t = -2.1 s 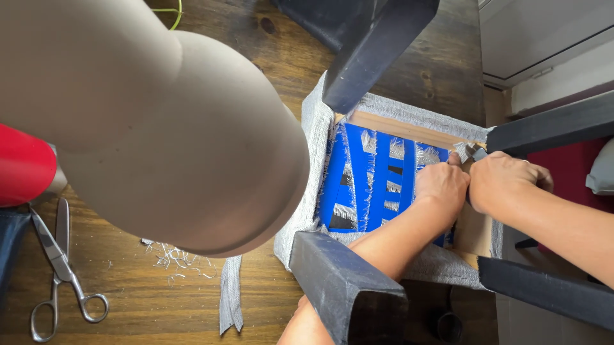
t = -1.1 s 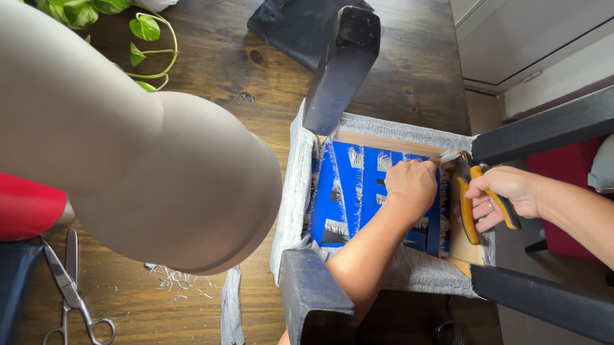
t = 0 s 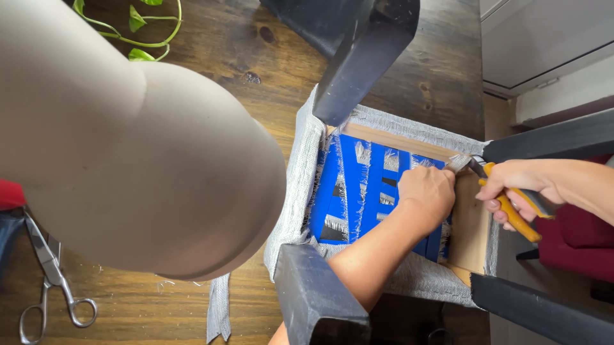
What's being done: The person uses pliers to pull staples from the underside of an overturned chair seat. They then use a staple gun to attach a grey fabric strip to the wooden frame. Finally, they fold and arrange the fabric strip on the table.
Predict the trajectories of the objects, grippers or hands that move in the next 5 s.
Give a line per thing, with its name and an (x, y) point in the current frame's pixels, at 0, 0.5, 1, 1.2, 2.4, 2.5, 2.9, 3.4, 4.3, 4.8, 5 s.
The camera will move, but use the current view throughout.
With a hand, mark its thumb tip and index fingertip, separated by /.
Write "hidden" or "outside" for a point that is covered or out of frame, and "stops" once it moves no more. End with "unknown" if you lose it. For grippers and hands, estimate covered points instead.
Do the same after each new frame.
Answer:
yellow-handled pliers: (499, 190) (477, 193) (475, 203) (518, 227) (468, 321) (466, 327) (470, 331) stops
metal staple remover with loop handle: (438, 336) (438, 336) (438, 336) (438, 336) (438, 336) (438, 336) (429, 333) (457, 288) (550, 138) (557, 122) (544, 115)
short grey fabric strip: (458, 163) (458, 159) (446, 161) (448, 160) (410, 164) (409, 165) (412, 163) stops
left hand: (440, 180)/(443, 183) (445, 177)/(442, 177) (418, 161)/(425, 167) (420, 162)/(425, 167) (481, 168)/(454, 170) (476, 162)/(453, 175) (473, 162)/(451, 179) (465, 171)/(455, 168) (439, 180)/(449, 177) (439, 181)/(445, 173) (439, 179)/(442, 175)
right hand: (482, 201)/(496, 208) (462, 204)/(463, 206) (462, 212)/(457, 212) (507, 236)/(488, 230) (458, 315)/(478, 315) (433, 329)/(463, 316) (415, 335)/(428, 317) unknown

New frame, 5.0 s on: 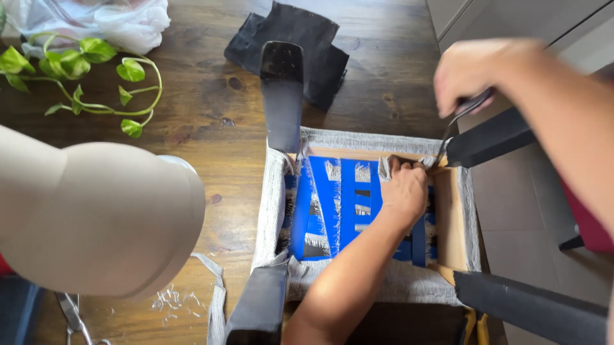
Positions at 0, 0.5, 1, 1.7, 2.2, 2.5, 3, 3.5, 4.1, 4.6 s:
metal staple remover with loop handle: (462, 109) (461, 125) (450, 143) (461, 106) (458, 141) (493, 164) (493, 167) (488, 164) (461, 131) (470, 119)
short grey fabric strip: (388, 167) (403, 164) (405, 164) (409, 166) (413, 165) (414, 164) (429, 173) stops
left hand: (413, 180)/(417, 176) (429, 195)/(424, 163) (427, 193)/(421, 181) (426, 194)/(429, 194) (423, 192)/(427, 197) (410, 182)/(415, 184) (425, 201)/(422, 191) (425, 204)/(426, 180) (428, 206)/(427, 179) (425, 206)/(428, 201)
right hand: (450, 107)/(454, 108) (466, 131)/(460, 130) (451, 127)/(444, 126) (441, 104)/(443, 102) (463, 147)/(457, 143) (491, 165)/(495, 163) (490, 165)/(495, 166) (490, 163)/(494, 164) (458, 136)/(459, 133) (450, 116)/(461, 113)

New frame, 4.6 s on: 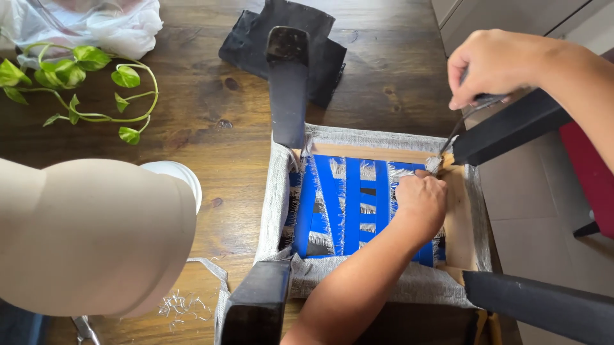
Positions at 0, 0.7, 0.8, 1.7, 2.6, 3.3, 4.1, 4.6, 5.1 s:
metal staple remover with loop handle: (473, 108) (474, 121) (480, 113) (467, 118) (485, 94) (475, 140) (436, 116) (480, 243) (513, 337)
left hand: (431, 200)/(434, 195) (424, 196)/(421, 172) (425, 196)/(423, 174) (431, 201)/(427, 178) (425, 195)/(421, 170) (422, 199)/(420, 174) (414, 182)/(411, 180) (438, 169)/(426, 165) (435, 169)/(432, 156)
right hand: (452, 106)/(464, 102) (467, 121)/(470, 114) (472, 127)/(475, 119) (452, 118)/(462, 110) (473, 92)/(473, 93) (478, 135)/(478, 135) (422, 113)/(427, 110) unknown

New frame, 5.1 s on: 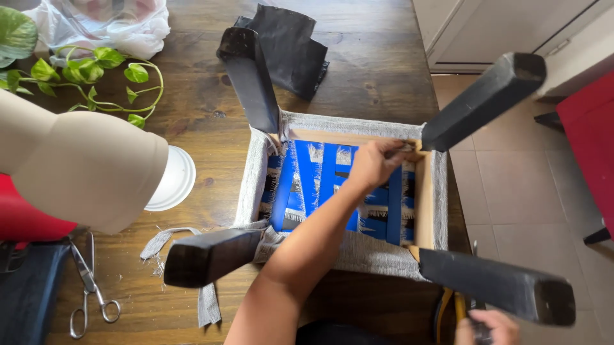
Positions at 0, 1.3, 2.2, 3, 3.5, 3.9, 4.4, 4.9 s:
yellow-handled pliers: (452, 307) (453, 305) (503, 213) (401, 146) (376, 153) (385, 135) (384, 153) (416, 157)
metal staple remover with loop handle: (478, 314) (404, 322) stops
short grey fabric strip: (400, 151) (389, 181) (397, 158) (409, 161) (413, 160) (370, 165) (365, 209) (365, 209)
left hand: (406, 155)/(405, 144) (389, 211)/(366, 190) (408, 168)/(402, 149) (419, 185)/(417, 168) (429, 187)/(430, 162) (409, 174)/(415, 180) (379, 127)/(404, 124) (411, 164)/(428, 157)
right hand: (465, 322)/(472, 312) (426, 309)/(471, 314) (512, 233)/(494, 233) (409, 143)/(430, 145) (389, 143)/(404, 156) (418, 142)/(426, 138) (390, 154)/(425, 121) (431, 175)/(446, 187)

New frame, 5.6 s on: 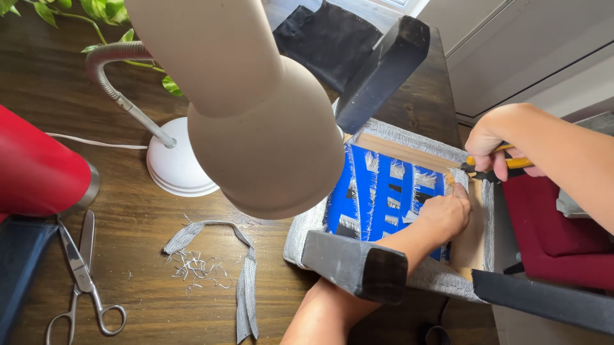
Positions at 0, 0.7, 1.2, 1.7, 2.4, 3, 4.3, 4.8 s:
yellow-handled pliers: (491, 165) (492, 166) (467, 171) (474, 182) (467, 181) (488, 199) (505, 207) (489, 202)
short grey fabric strip: (460, 179) (460, 181) (459, 184) (462, 191) (460, 195) (460, 202) (394, 200) (392, 198)
left hand: (456, 205)/(457, 183) (456, 207)/(457, 184) (455, 209)/(457, 186) (456, 218)/(457, 195) (463, 224)/(458, 198) (455, 234)/(455, 234) (424, 195)/(426, 200) (423, 197)/(422, 194)
right hand: (487, 169)/(505, 184) (492, 168)/(512, 182) (476, 179)/(484, 181) (485, 206)/(490, 193) (469, 197)/(489, 175) (517, 216)/(499, 206) (506, 211)/(484, 214) (477, 218)/(508, 206)

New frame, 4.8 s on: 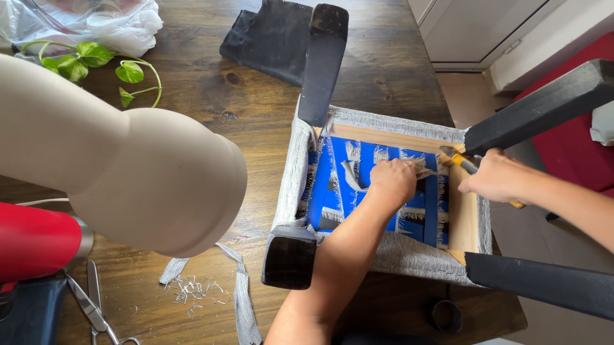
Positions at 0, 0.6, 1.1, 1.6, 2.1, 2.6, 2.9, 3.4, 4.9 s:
yellow-handled pliers: (470, 167) (456, 180) (492, 187) (363, 281) outside outside (316, 320) (306, 319) (286, 343)
short grey fabric strip: (370, 184) (373, 180) (396, 183) outside outside outside outside outside outside
long grey fabric strip: (237, 259) (237, 259) (237, 259) (237, 259) (237, 259) (237, 259) (257, 249) (220, 275) (220, 275)
left hand: (405, 175)/(406, 170) (423, 195)/(406, 169) (419, 187)/(412, 186) outside outside/(189, 324) (187, 326)/(185, 319) (168, 339)/(168, 310) outside (207, 344)/(209, 343)
right hand: (458, 187)/(493, 166) (474, 193)/(480, 179) (502, 206)/(509, 174) outside/(405, 326) outside outside (337, 339)/(338, 287) (316, 327)/(333, 289) (220, 339)/(217, 335)

